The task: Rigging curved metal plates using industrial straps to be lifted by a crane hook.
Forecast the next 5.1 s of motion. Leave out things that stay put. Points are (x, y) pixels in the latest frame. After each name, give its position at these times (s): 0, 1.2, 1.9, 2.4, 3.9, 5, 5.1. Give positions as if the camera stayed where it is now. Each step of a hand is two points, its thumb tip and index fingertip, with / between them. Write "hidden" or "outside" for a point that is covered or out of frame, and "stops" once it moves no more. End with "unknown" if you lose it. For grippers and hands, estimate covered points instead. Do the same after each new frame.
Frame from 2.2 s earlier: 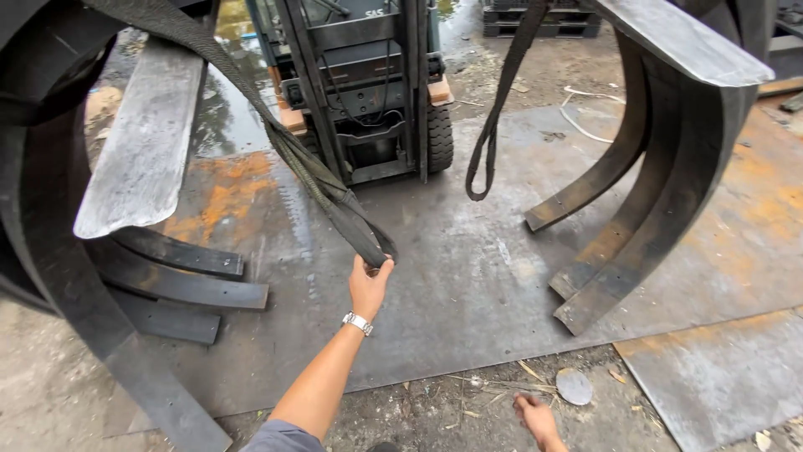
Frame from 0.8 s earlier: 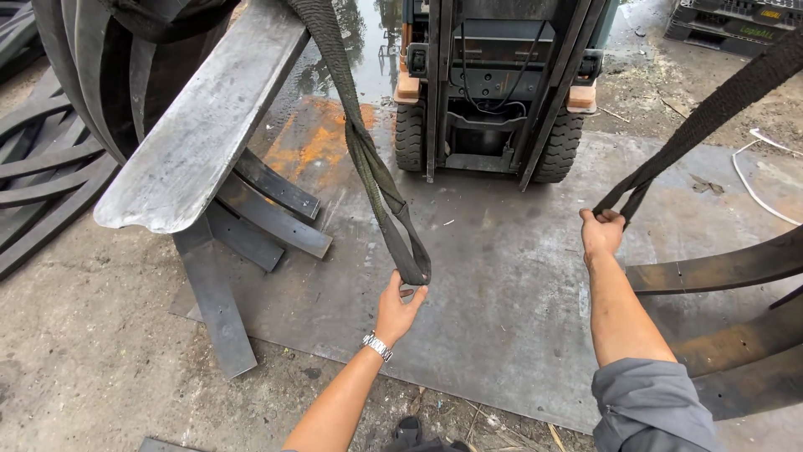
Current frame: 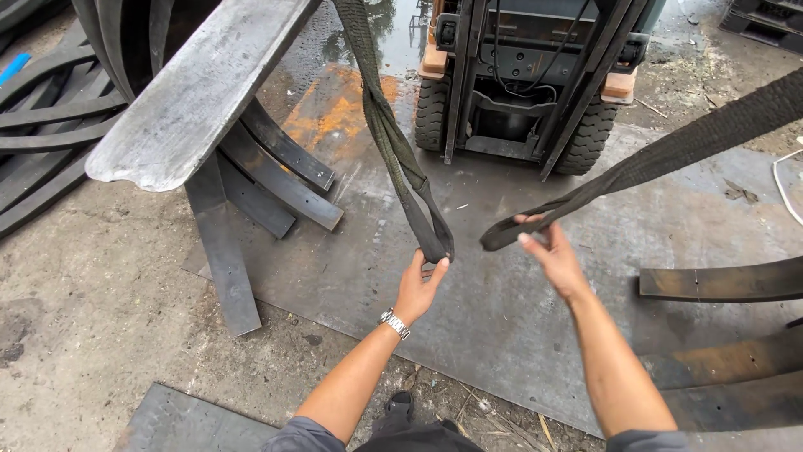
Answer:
green lifting strap: (386, 133) (363, 124) (363, 123) (361, 124) (371, 122) (395, 137) (399, 130)
dark gray lifting strap: (634, 169) (620, 199) (635, 192) (646, 192) (652, 202) (584, 195) (568, 196)
left hand: (446, 261)/(440, 253) (451, 283)/(450, 247) (443, 274)/(439, 262) (441, 270)/(438, 261) (448, 271)/(440, 263) (460, 269)/(444, 255) (461, 269)/(445, 256)
right hand: (521, 238)/(523, 221) (433, 303)/(436, 286) (427, 299)/(444, 279) (433, 297)/(447, 272) (442, 298)/(459, 271) (452, 292)/(460, 272) (453, 289)/(461, 272)

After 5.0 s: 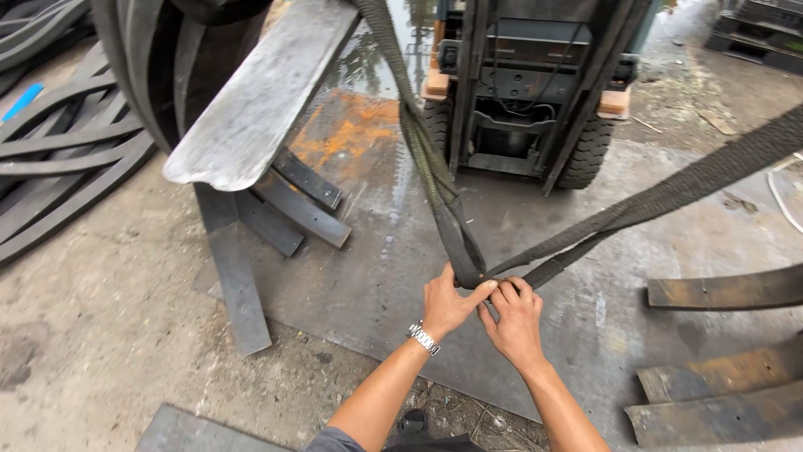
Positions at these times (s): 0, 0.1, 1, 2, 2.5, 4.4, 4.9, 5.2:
green lifting strap: (424, 157) (427, 151) (455, 137) (474, 130) (475, 139) (481, 146) (455, 148) (467, 168)
dark gray lifting strap: (646, 205) (635, 206) (605, 210) (614, 211) (621, 217) (614, 219) (624, 199) (601, 209)
right hand: (480, 307)/(487, 287) (481, 304)/(488, 287) (483, 276)/(500, 266) (492, 265)/(508, 256) (491, 270)/(512, 264) (489, 267)/(514, 262) (478, 268)/(500, 260) (482, 265)/(504, 256)

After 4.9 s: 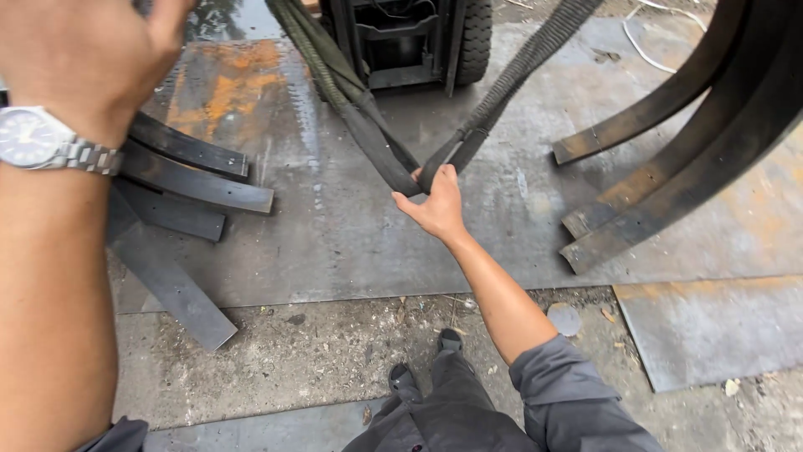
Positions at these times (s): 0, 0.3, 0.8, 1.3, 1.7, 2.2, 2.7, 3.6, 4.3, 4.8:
green lifting strap: (334, 78) (354, 97) (376, 136) (369, 110) (366, 102) (373, 108) (371, 102) (299, 74) (270, 78) (274, 86)
dark gray lifting strap: (508, 85) (491, 101) (471, 130) (492, 113) (498, 108) (506, 100) (507, 96) (498, 72) (487, 56) (483, 54)
right hand: (398, 197)/(417, 181) (401, 193)/(419, 177) (400, 191)/(419, 175) (412, 195)/(429, 179) (414, 197)/(431, 182) (413, 197)/(427, 185) (410, 197)/(425, 181) (385, 215)/(396, 181) (365, 218)/(375, 193) (362, 221)/(374, 198)

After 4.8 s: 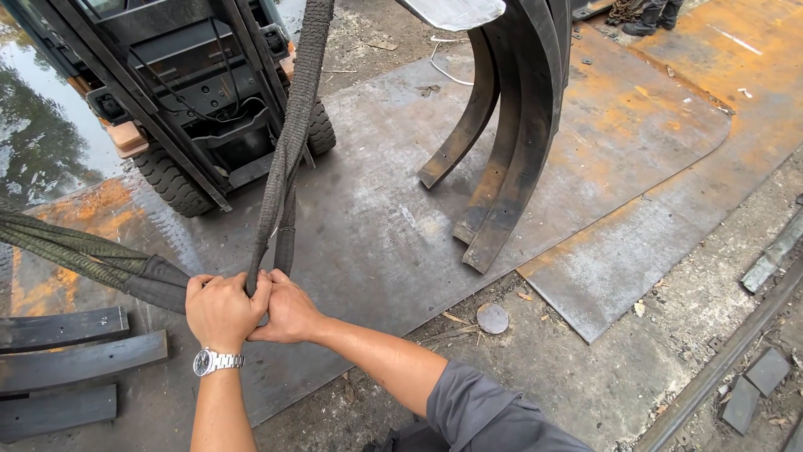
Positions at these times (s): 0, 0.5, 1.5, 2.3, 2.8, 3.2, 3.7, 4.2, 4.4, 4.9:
green lifting strap: (82, 256) (65, 245) (51, 233) (58, 232) (55, 228) (58, 223) stops
dark gray lifting strap: (290, 148) (290, 151) (300, 155) (305, 147) (310, 138) stops
left hand: (263, 270)/(246, 293) (262, 270)/(246, 291) (271, 270)/(251, 291) (273, 269)/(258, 288) (277, 267)/(260, 282) stops
right hand: (245, 337)/(250, 308) (245, 335)/(249, 305) (254, 332)/(261, 309) (256, 330)/(261, 303) (259, 328)/(264, 301) stops

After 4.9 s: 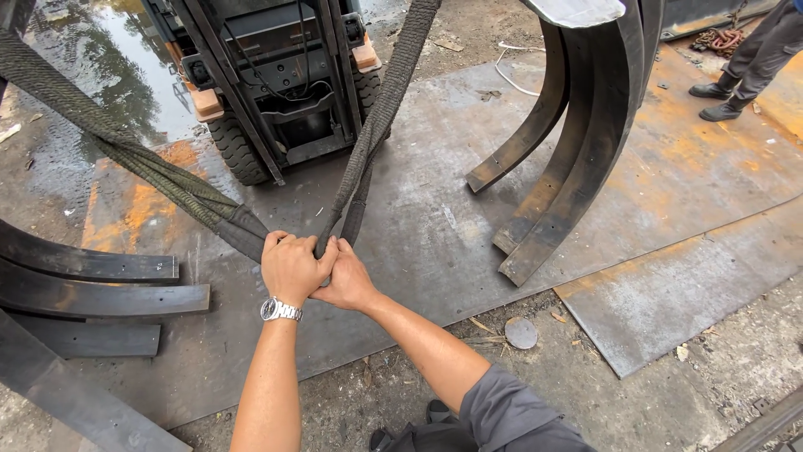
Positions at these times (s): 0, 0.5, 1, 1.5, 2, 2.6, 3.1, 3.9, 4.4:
green lifting strap: (153, 169) (151, 169) (157, 179) (150, 171) (166, 177) (180, 179) (153, 173) (138, 176) (139, 177)
left hand: (333, 238)/(312, 256) (334, 239)/(312, 260) (334, 241)/(313, 262) (336, 243)/(317, 257) (340, 250)/(321, 252) (292, 255)/(292, 251) (276, 257)/(287, 252) (271, 263)/(282, 258) (272, 263)/(283, 259)

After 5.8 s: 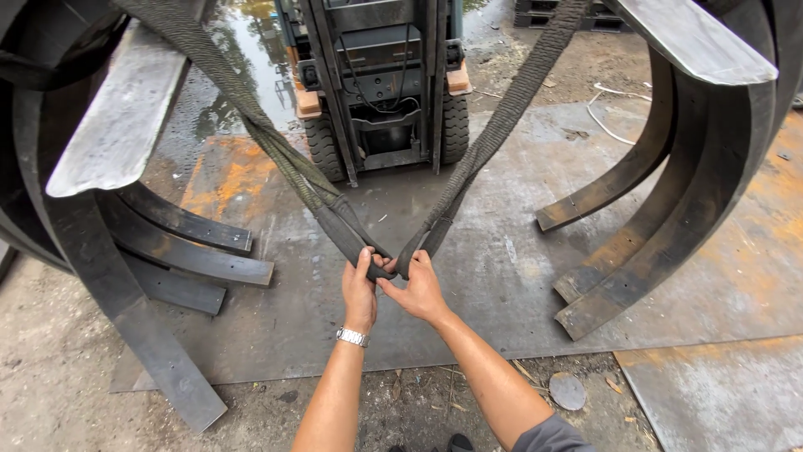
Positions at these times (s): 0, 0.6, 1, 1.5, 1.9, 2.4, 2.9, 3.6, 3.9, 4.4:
green lifting strap: (284, 153) (276, 154) (247, 172) (235, 183) (216, 237) (132, 330) (85, 337) (32, 320) (15, 315) outside
dark gray lifting strap: (491, 138) (506, 149) (550, 184) (540, 221) (572, 252) (582, 239) (584, 257) (700, 312) (712, 302) (728, 301)
left hand: (362, 252)/(371, 249) (342, 257)/(353, 263) (277, 283)/(285, 294) (308, 313)/(313, 316) (301, 401)/(309, 390) outside outside unknown
right hand: (380, 283)/(387, 269) (425, 285)/(434, 276) (514, 286)/(531, 296) (499, 305)/(514, 317) (524, 334)/(536, 348) (527, 354)/(540, 370) (515, 366)/(525, 382) outside outside (652, 421)/(655, 449)

